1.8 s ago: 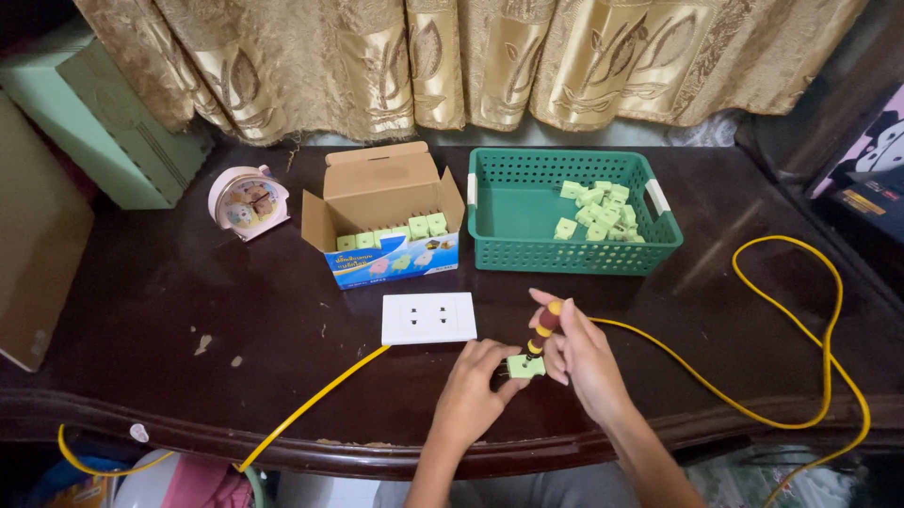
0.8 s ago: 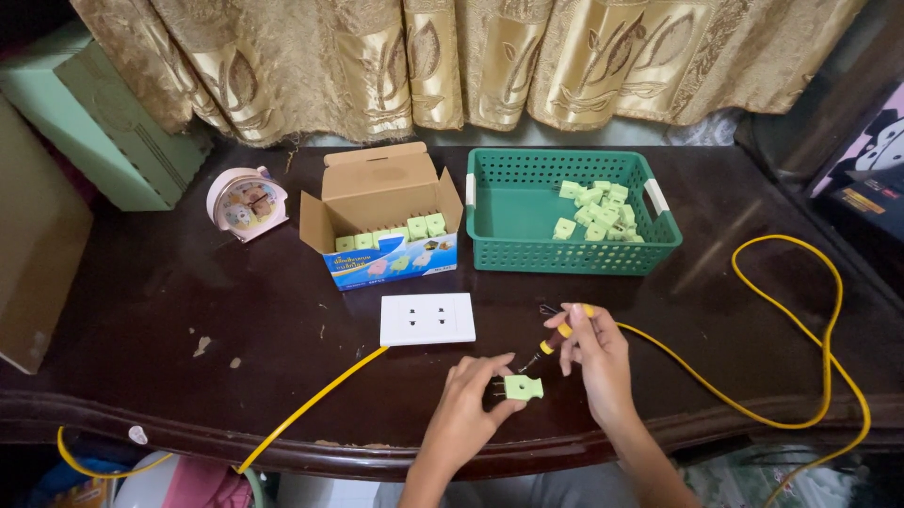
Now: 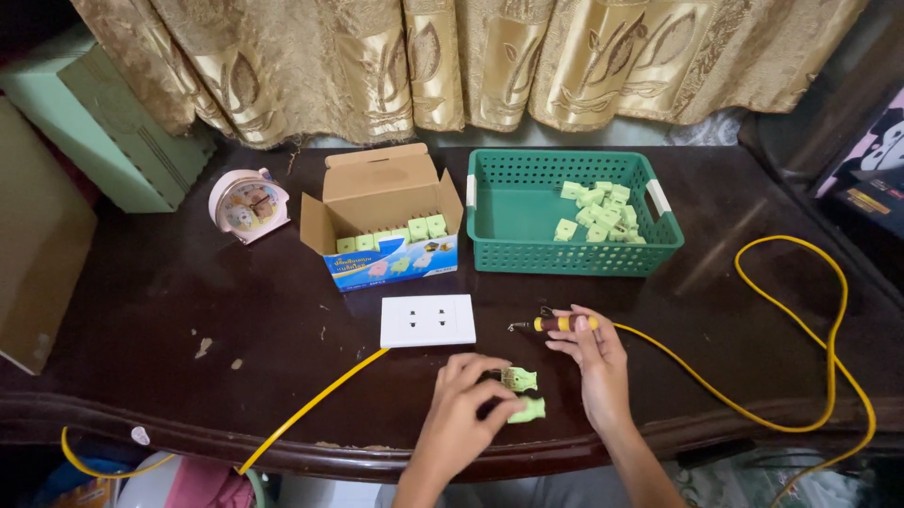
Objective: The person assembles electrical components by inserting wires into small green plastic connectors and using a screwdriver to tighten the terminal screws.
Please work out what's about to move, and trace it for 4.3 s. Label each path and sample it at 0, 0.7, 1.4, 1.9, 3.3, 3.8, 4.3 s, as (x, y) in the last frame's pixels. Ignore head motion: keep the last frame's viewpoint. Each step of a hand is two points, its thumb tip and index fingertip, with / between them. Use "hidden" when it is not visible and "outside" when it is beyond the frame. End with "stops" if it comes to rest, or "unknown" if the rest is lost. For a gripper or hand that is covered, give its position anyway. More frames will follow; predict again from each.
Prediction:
red and yellow screwdriver: (551, 325) (550, 325) (550, 325) (556, 323) (544, 348) stops
green plug base half: (520, 378) (520, 357) (525, 358) (517, 353) stops
green plug cover half: (527, 411) (522, 377) stops
left hand: (523, 404)/(513, 406) (514, 368)/(514, 359) (509, 371)/(521, 365) (532, 346)/(509, 326) (493, 334)/(489, 323) (496, 340)/(496, 331) (495, 342)/(500, 340)
right hand: (581, 321)/(570, 308) (580, 323)/(568, 310) (579, 324)/(569, 311) (584, 324)/(581, 322) (530, 350)/(528, 342) (523, 354)/(529, 342) (527, 352)/(541, 351)

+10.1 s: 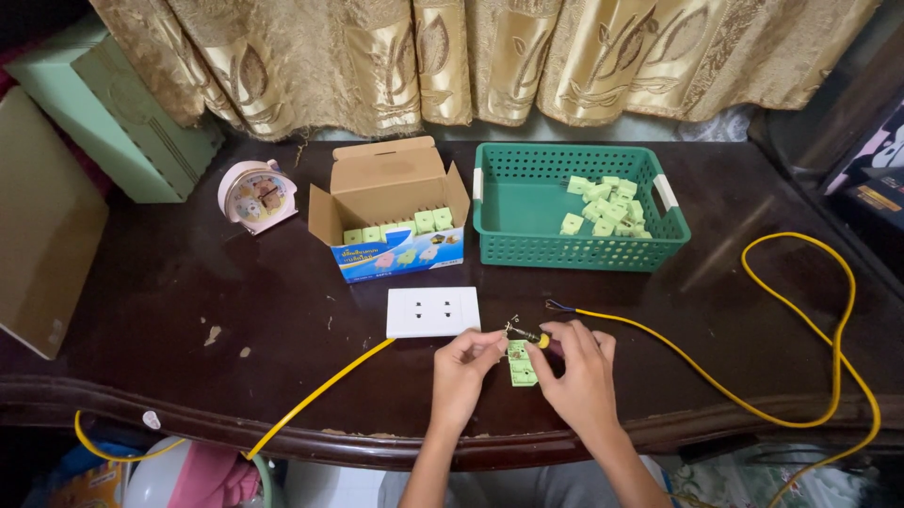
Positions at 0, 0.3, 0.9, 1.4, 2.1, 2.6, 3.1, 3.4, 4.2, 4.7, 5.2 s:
metal plug prong: (506, 329) (506, 329) (506, 330) (507, 330) (506, 330) (506, 329) (484, 340) (486, 341) hidden hidden hidden
metal plug prong: (511, 356) (511, 356) (511, 356) (511, 356) (511, 356) (511, 356) (511, 356) (511, 356) (511, 345) (503, 313) (504, 318)
left hand: (505, 342)/(508, 337) (503, 342)/(507, 338) (504, 343)/(507, 338) (505, 344)/(507, 339) (503, 344)/(507, 338) (503, 343)/(506, 337) (476, 352)/(480, 345) (483, 351)/(483, 343) (500, 346)/(498, 353) (497, 324)/(497, 319) (501, 330)/(504, 321)

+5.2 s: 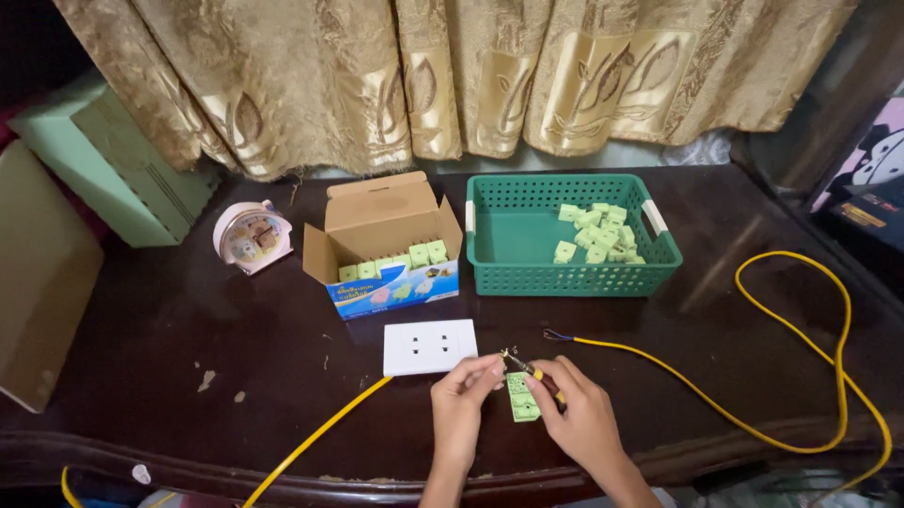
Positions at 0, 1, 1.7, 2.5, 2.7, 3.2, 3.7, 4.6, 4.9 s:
right hand: (530, 382)/(531, 370) (533, 373)/(540, 359) (537, 372)/(541, 358) (538, 371)/(544, 358) (535, 372)/(547, 361) (542, 375)/(545, 357) (534, 375)/(546, 366) (536, 373)/(542, 358) (529, 375)/(543, 372)

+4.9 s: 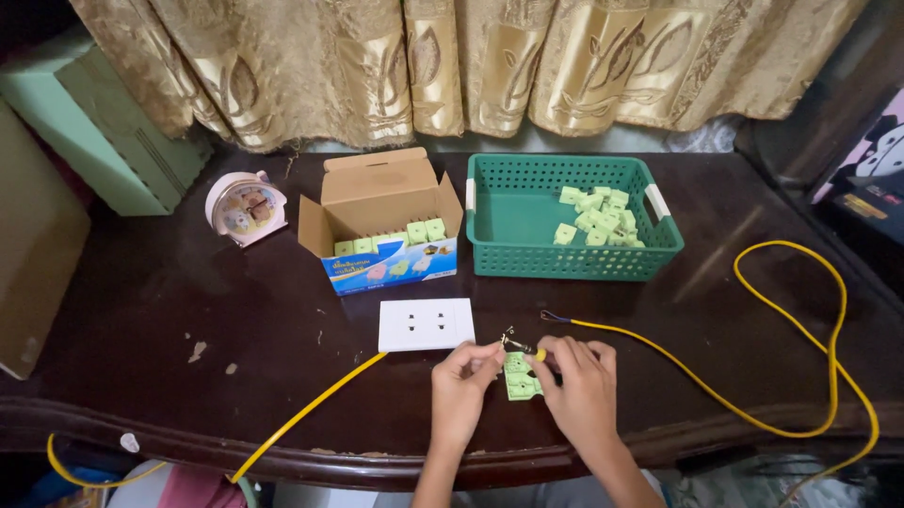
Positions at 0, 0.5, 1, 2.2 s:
red and yellow screwdriver: (544, 356) (543, 353) (544, 353) (605, 308)
right hand: (526, 359)/(540, 356) (534, 358)/(539, 347) (530, 358)/(541, 354) (594, 312)/(608, 298)

